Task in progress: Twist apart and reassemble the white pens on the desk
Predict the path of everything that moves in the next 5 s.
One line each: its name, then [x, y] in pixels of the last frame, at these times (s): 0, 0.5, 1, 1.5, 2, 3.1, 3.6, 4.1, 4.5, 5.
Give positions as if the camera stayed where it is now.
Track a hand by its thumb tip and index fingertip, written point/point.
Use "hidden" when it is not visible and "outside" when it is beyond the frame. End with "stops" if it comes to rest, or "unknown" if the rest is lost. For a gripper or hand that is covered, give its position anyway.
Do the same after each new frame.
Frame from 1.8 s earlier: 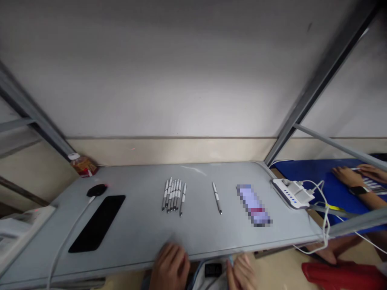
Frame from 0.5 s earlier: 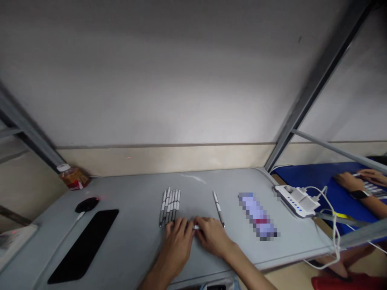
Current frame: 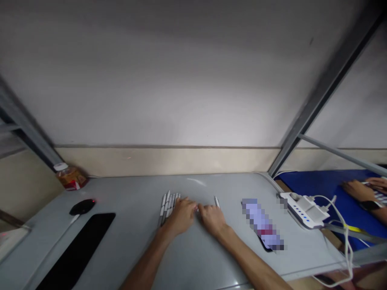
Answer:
white pen with gray grip: [197, 209] [196, 203] [197, 199] [195, 200] [196, 201] [200, 195] [199, 198] [199, 199] [197, 197] [196, 198]
left hand: [193, 207]/[195, 214] [196, 205]/[197, 206] [195, 201]/[195, 203] [192, 200]/[192, 205] [194, 203]/[194, 204] [190, 199]/[195, 198] [193, 200]/[195, 200] stops
right hand: [203, 210]/[200, 211] [201, 205]/[197, 203] [205, 202]/[203, 201] [205, 200]/[203, 204] [205, 202]/[204, 201] [214, 195]/[210, 193] [210, 198]/[206, 195] [209, 197]/[206, 199] [210, 198]/[209, 199] [211, 197]/[210, 202]

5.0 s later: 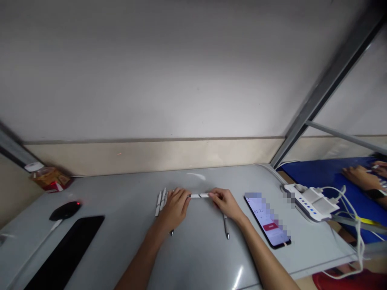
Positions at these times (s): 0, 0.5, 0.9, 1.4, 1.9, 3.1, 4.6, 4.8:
white pen with gray grip: [193, 196] [195, 197] [196, 196] [194, 197] [193, 200] [225, 196] [223, 213] [223, 213]
left hand: [190, 199]/[192, 199] [190, 199]/[193, 199] [189, 199]/[192, 199] [190, 199]/[192, 200] [188, 200]/[191, 204] [180, 199]/[183, 196] stops
right hand: [210, 195]/[209, 199] [208, 198]/[208, 194] [208, 198]/[208, 193] [207, 199]/[208, 195] [208, 195]/[214, 207] [223, 182]/[221, 177] [216, 197]/[216, 190] [217, 197]/[216, 191]

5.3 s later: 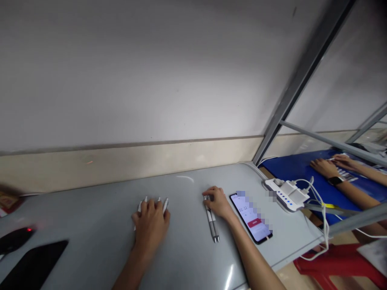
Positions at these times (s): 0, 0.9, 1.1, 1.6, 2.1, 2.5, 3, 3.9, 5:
white pen with gray grip: [165, 207] [168, 204] [169, 204] [175, 207] [187, 209] [182, 205] [182, 205] [182, 203] [182, 207]
left hand: [165, 210]/[162, 211] [171, 203]/[170, 205] [172, 203]/[171, 204] [179, 207]/[179, 206] [185, 212]/[191, 206] [176, 207]/[178, 208] [177, 208]/[180, 208] [176, 206]/[177, 210] [177, 208]/[178, 216]
right hand: [206, 202]/[202, 196] [207, 202]/[202, 196] [207, 202]/[202, 195] [208, 202]/[202, 194] [193, 203]/[192, 205] [196, 197]/[201, 208] [196, 199]/[199, 214] [196, 200]/[193, 196] [193, 206]/[190, 202]

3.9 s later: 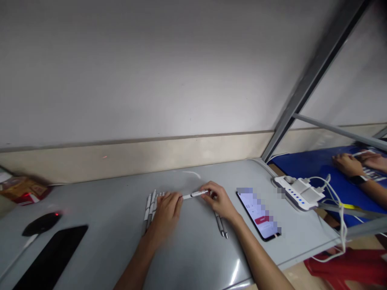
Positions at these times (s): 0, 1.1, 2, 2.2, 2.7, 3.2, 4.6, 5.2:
white pen with gray grip: [188, 197] [188, 201] [189, 201] [190, 198] [180, 195] [181, 196] [190, 201] [189, 200]
left hand: [183, 199]/[184, 203] [184, 202]/[184, 209] [186, 202]/[185, 210] [186, 202]/[188, 205] [180, 199]/[185, 194] [180, 198]/[185, 194] [187, 204]/[190, 203] [186, 204]/[190, 203]
right hand: [202, 195]/[199, 191] [198, 200]/[195, 196] [200, 201]/[197, 199] [202, 198]/[199, 197] [210, 188]/[205, 183] [213, 182]/[211, 179] [202, 201]/[191, 196] [198, 201]/[192, 200]

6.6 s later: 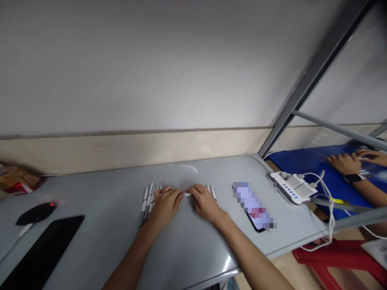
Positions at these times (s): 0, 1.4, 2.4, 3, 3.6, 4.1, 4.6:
white pen with gray grip: [186, 194] [184, 196] [211, 191] [210, 192] [209, 194] [206, 204] [211, 209]
left hand: [184, 195]/[183, 197] [176, 195]/[178, 202] [165, 190]/[164, 191] [164, 193]/[161, 191] [167, 193]/[165, 190] [170, 194]/[170, 192] [172, 193]/[170, 192]
right hand: [197, 198]/[185, 194] [188, 199]/[187, 199] [213, 174]/[211, 170] [211, 174]/[209, 170] [210, 175]/[207, 173] [201, 184]/[199, 185] [200, 194]/[204, 183]

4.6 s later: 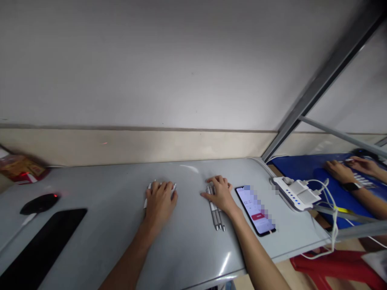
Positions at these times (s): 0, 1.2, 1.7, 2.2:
white pen with gray grip: [173, 189] [191, 192] [190, 189] [190, 187]
left hand: [174, 192]/[173, 191] [189, 195]/[190, 190] [183, 194]/[188, 193] [180, 190]/[182, 195]
right hand: [202, 194]/[207, 183] [204, 184]/[203, 191] [204, 186]/[205, 200] [201, 190]/[198, 184]

